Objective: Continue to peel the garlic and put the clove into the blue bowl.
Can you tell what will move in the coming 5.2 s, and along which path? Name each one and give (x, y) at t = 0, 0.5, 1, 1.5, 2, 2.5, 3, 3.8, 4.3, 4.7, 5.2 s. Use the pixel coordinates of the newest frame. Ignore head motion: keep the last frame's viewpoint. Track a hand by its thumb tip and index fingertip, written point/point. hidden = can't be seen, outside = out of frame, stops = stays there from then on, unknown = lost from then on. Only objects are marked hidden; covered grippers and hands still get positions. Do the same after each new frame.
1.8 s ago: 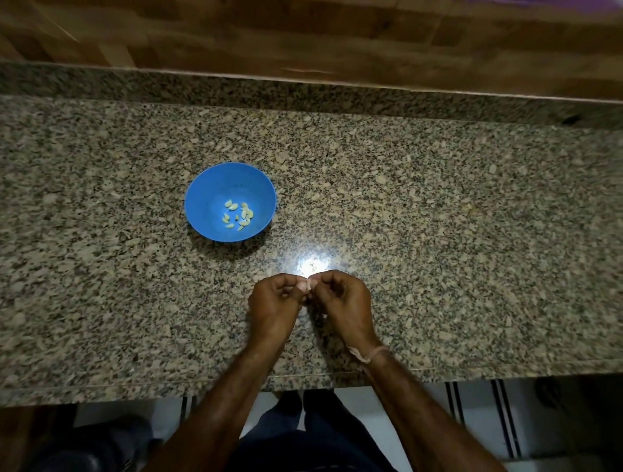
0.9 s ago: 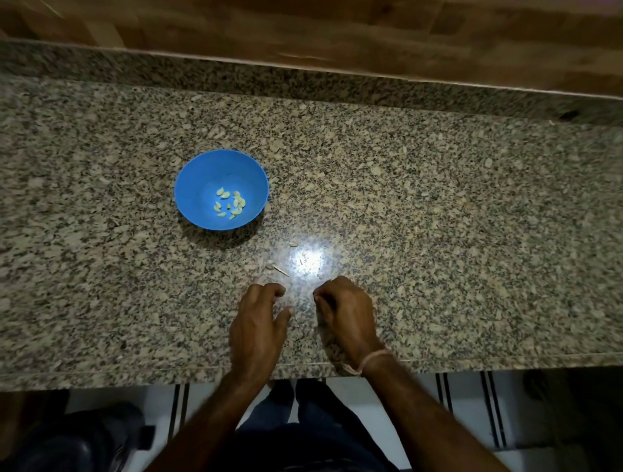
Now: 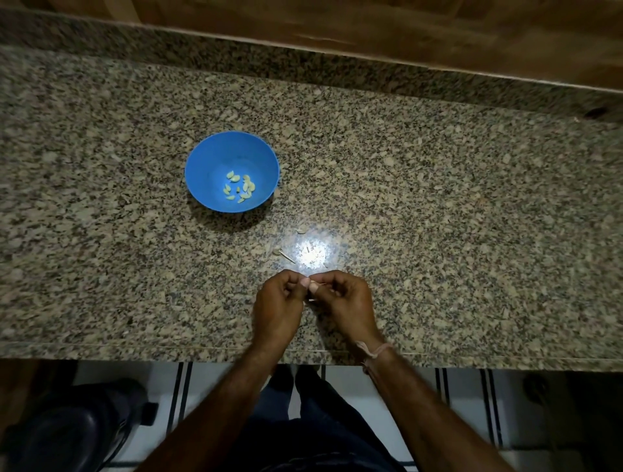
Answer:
pale garlic clove: (310, 282) (310, 280) (310, 278) (325, 273) (334, 268) (334, 269) (336, 266) (333, 263) (330, 270) (330, 269) (336, 264)
left hand: (305, 277)/(308, 285) (301, 294)/(293, 279) (305, 274)/(305, 282) (321, 269)/(318, 284) (329, 263)/(331, 272) (326, 260)/(331, 275) (332, 263)/(335, 265) (327, 265)/(328, 263) (324, 272)/(329, 270) (323, 272)/(327, 271) (310, 277)/(317, 276)
right hand: (311, 284)/(310, 282) (318, 281)/(323, 291) (314, 275)/(312, 278) (327, 269)/(331, 283) (336, 261)/(338, 278) (336, 270)/(333, 272) (337, 267)/(337, 266) (337, 265)/(335, 259) (334, 270)/(329, 263) (334, 270)/(328, 261) (335, 267)/(333, 264)

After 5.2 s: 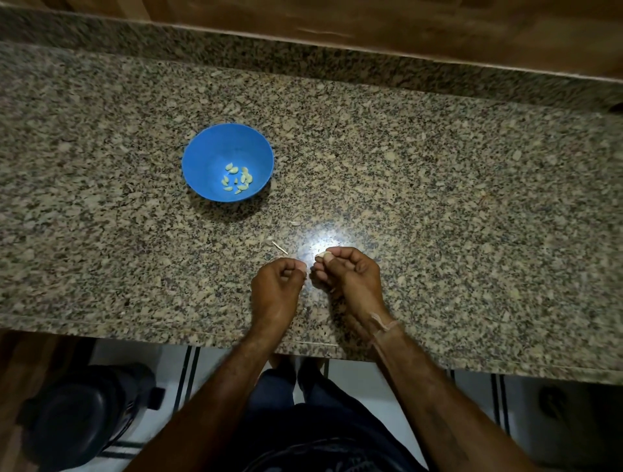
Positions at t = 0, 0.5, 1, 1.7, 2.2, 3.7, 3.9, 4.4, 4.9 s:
pale garlic clove: (326, 257) (307, 263) (299, 268) (301, 260) (305, 254) (304, 257) (304, 260) (308, 260) (310, 260)
left hand: (299, 268)/(307, 268) (300, 264)/(304, 267) (289, 271)/(295, 276) (293, 261)/(297, 265) (294, 258)/(295, 258) (299, 256)/(303, 258) (300, 261)/(302, 261) (302, 262)/(304, 261) (300, 261)/(307, 267)
right hand: (325, 259)/(324, 256) (314, 264)/(313, 259) (305, 269)/(303, 263) (305, 264)/(302, 257) (304, 263)/(303, 251) (307, 262)/(308, 260) stops

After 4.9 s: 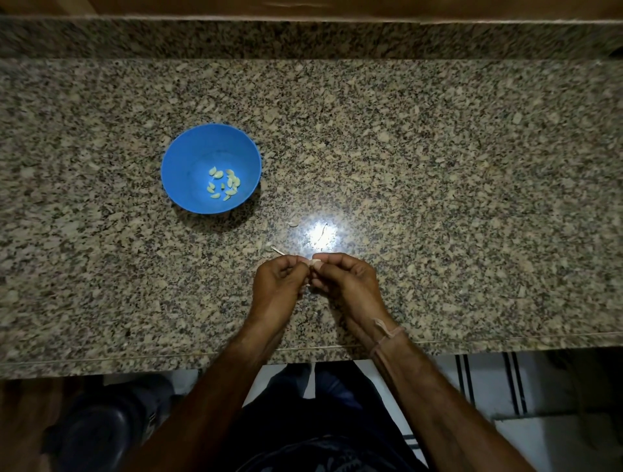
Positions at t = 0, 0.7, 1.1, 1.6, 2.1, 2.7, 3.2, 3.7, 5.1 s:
left hand: (304, 265)/(312, 270) (301, 263)/(309, 260) (305, 266)/(309, 263) (304, 270)/(309, 268) (300, 261)/(303, 261) (304, 260)/(308, 259) (296, 267)/(302, 266) (306, 265)/(308, 264) (305, 266)/(308, 265)

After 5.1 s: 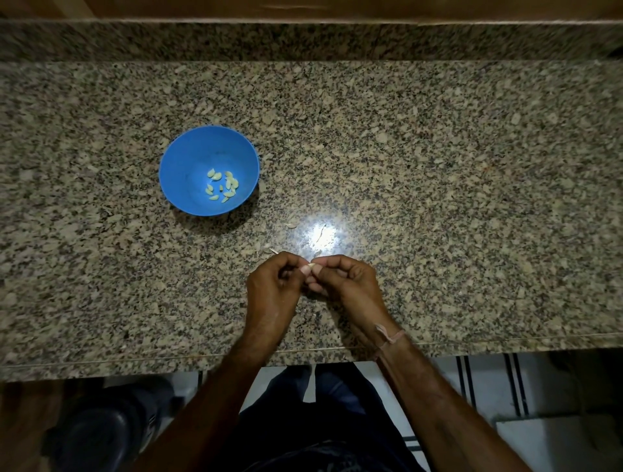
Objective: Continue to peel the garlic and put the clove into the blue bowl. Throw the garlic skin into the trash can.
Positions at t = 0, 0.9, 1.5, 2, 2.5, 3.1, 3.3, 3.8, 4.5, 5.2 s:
pale garlic clove: (311, 267) (313, 264) (306, 266) (308, 268) (305, 269) (295, 273) (249, 271) (240, 272) stops
papery garlic skins: hidden hidden hidden hidden hidden (310, 263) (310, 263) (310, 263) (310, 263) (294, 282)
left hand: (303, 267)/(307, 267) (304, 264)/(310, 261) (297, 261)/(301, 257) (300, 266)/(305, 262) (292, 264)/(297, 275) (285, 273)/(288, 276) (246, 274)/(251, 271) (308, 298)/(295, 276) (295, 283)/(298, 274) (273, 278)/(284, 270)
right hand: (315, 271)/(312, 268) (317, 261)/(313, 276) (310, 262)/(307, 270) (309, 259)/(313, 275) (306, 261)/(303, 278) (307, 270)/(300, 276) (320, 280)/(312, 265) (344, 296)/(339, 274) (323, 265)/(323, 259) (298, 281)/(296, 284)

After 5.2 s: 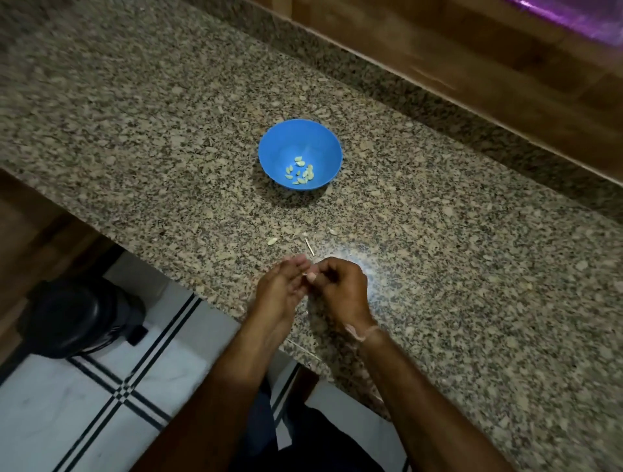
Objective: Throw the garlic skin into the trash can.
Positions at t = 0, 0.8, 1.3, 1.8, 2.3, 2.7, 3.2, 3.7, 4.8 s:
papery garlic skins: (309, 274) (267, 296) (269, 293) (281, 286) (269, 295) (261, 298) (266, 297) (246, 303) outside
left hand: (295, 259)/(307, 259) (257, 268)/(266, 280) (262, 264)/(275, 270) (278, 262)/(288, 269) (265, 270)/(275, 280) (257, 271)/(266, 281) (262, 270)/(269, 280) (241, 273)/(248, 287) outside
right hand: (312, 276)/(310, 276) (324, 277)/(316, 257) (314, 268)/(307, 265) (340, 260)/(337, 238) (333, 267)/(327, 250) (309, 266)/(307, 244) (303, 282)/(297, 269) (299, 288)/(291, 290) outside

